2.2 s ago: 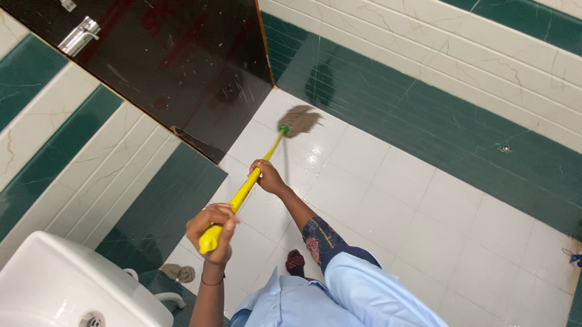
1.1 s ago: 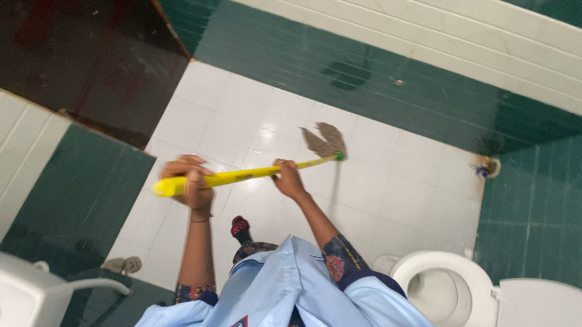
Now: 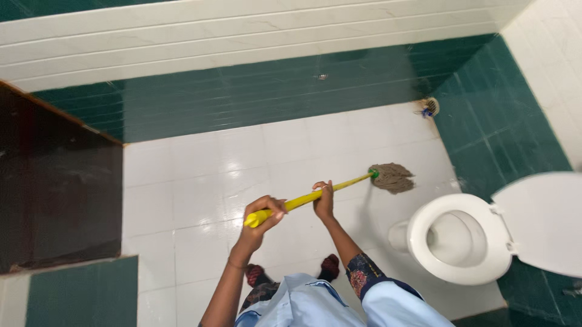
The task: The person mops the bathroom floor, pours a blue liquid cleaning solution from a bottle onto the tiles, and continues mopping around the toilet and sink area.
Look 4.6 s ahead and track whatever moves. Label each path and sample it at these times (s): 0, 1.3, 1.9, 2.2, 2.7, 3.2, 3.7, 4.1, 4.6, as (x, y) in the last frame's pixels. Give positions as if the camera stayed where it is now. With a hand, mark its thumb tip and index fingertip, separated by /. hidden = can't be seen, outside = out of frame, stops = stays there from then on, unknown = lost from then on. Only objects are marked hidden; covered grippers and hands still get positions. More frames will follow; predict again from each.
yellow-handled string mop: (320, 193) outside (221, 307) (289, 246) (304, 235) (141, 256) (71, 292) (111, 275) (218, 210)
left hand: (283, 214)/(277, 218) outside outside (226, 277)/(223, 279) (263, 262)/(257, 262) outside outside outside (51, 266)/(57, 254)
right hand: (315, 190)/(315, 187) outside (232, 289)/(221, 287) (296, 239)/(293, 234) (303, 222)/(304, 219) (170, 249)/(152, 243) (91, 303)/(81, 293) (120, 285)/(111, 276) (222, 218)/(219, 210)

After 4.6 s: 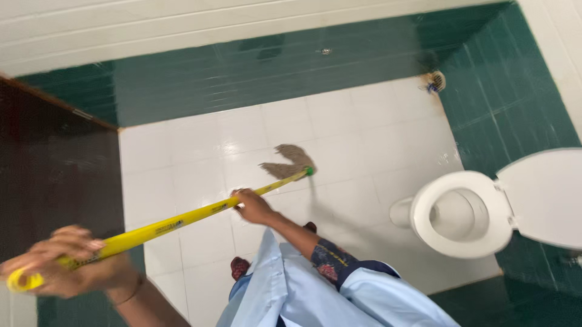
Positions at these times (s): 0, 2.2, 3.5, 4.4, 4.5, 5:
yellow-handled string mop: (234, 201) (164, 202) (238, 174) (21, 278) (25, 276) (113, 206)
left hand: (57, 269)/(63, 254) outside (149, 206)/(149, 206) outside outside outside
right hand: (236, 207)/(233, 199) (167, 212)/(169, 205) (240, 179)/(243, 165) (65, 279)/(58, 270) (65, 281)/(59, 271) (136, 217)/(133, 211)

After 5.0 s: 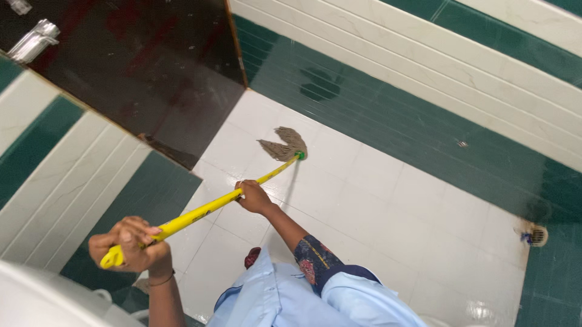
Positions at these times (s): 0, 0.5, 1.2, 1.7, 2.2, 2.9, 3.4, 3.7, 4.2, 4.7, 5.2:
yellow-handled string mop: (238, 193) (355, 185) (454, 227) (457, 247) (460, 195) (447, 146) (397, 222) (353, 234) (348, 236) (471, 272) (534, 270)
left hand: (124, 227)/(122, 236) (290, 171)/(286, 180) (420, 193)/(413, 192) (452, 203)/(438, 197) (431, 171)/(421, 163) outside/(489, 6) (484, 145)/(465, 140) (469, 201)/(456, 190) (452, 250)/(451, 236) outside (578, 194)/(575, 184)
right hand: (237, 201)/(237, 194) (339, 185)/(344, 180) (434, 220)/(443, 220) (431, 239)/(439, 242) (439, 189)/(442, 190) (424, 144)/(429, 151) (385, 227)/(385, 233) (344, 233)/(342, 240) (329, 236)/(335, 240) (434, 273)/(437, 271) (497, 273)/(497, 272)

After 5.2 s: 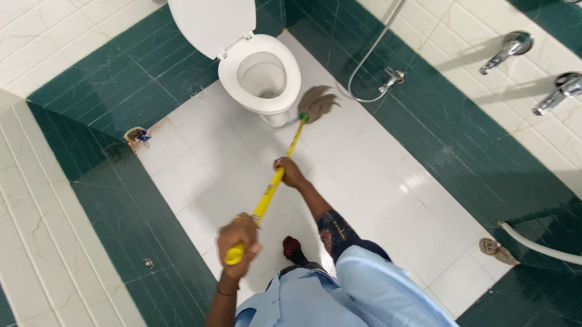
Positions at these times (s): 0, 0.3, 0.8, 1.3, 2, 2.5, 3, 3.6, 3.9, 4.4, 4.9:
yellow-handled string mop: (280, 172) (274, 179) (359, 244) (428, 294) (321, 185) (295, 152) (271, 161) (360, 264) (346, 268) (275, 175) (242, 125)
left hand: (261, 244)/(247, 249) (214, 240)/(212, 237) (293, 247)/(286, 248) (396, 287)/(381, 282) (250, 184)/(240, 187) (259, 202)/(246, 200) (156, 117)/(153, 122) (320, 207)/(318, 207) (306, 199)/(311, 201) (182, 115)/(180, 119) (160, 142)/(160, 144)
right hand: (275, 165)/(275, 167) (273, 173)/(267, 171) (350, 237)/(345, 228) (417, 279)/(416, 274) (318, 183)/(318, 185) (293, 153)/(294, 153) (267, 166)/(268, 160) (349, 254)/(355, 252) (339, 264)/(342, 259) (281, 184)/(279, 178) (252, 135)/(252, 134)

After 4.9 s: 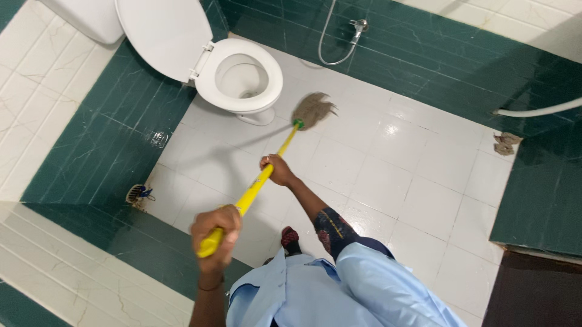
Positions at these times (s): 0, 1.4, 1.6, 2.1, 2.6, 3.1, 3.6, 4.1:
yellow-handled string mop: (269, 169) (462, 290) (449, 278) (365, 195) (327, 156) (318, 164) (390, 211) (482, 274)
left hand: (234, 237)/(230, 238) (452, 248)/(445, 247) (440, 226)/(441, 227) (306, 140)/(308, 143) (289, 180)/(286, 181) (253, 166)/(250, 166) (325, 163)/(323, 163) (480, 218)/(473, 220)
right hand: (265, 169)/(266, 169) (436, 282)/(438, 279) (422, 273)/(422, 269) (354, 202)/(353, 194) (316, 165)/(316, 165) (307, 172)/(301, 168) (370, 216)/(363, 205) (452, 273)/(450, 265)

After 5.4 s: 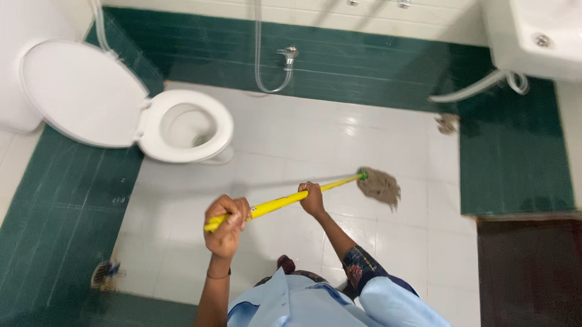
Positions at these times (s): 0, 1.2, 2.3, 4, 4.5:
yellow-handled string mop: (303, 194) (278, 314) (411, 253) (261, 206) (341, 175)
dark brown door: (532, 274) (532, 274) hidden (517, 306) outside
left hand: (234, 215)/(235, 218) outside (392, 272)/(396, 271) (270, 224)/(262, 228) (392, 190)/(379, 193)
right hand: (302, 193)/(301, 194) (272, 286)/(262, 289) (396, 238)/(389, 225) (504, 223)/(557, 245) outside

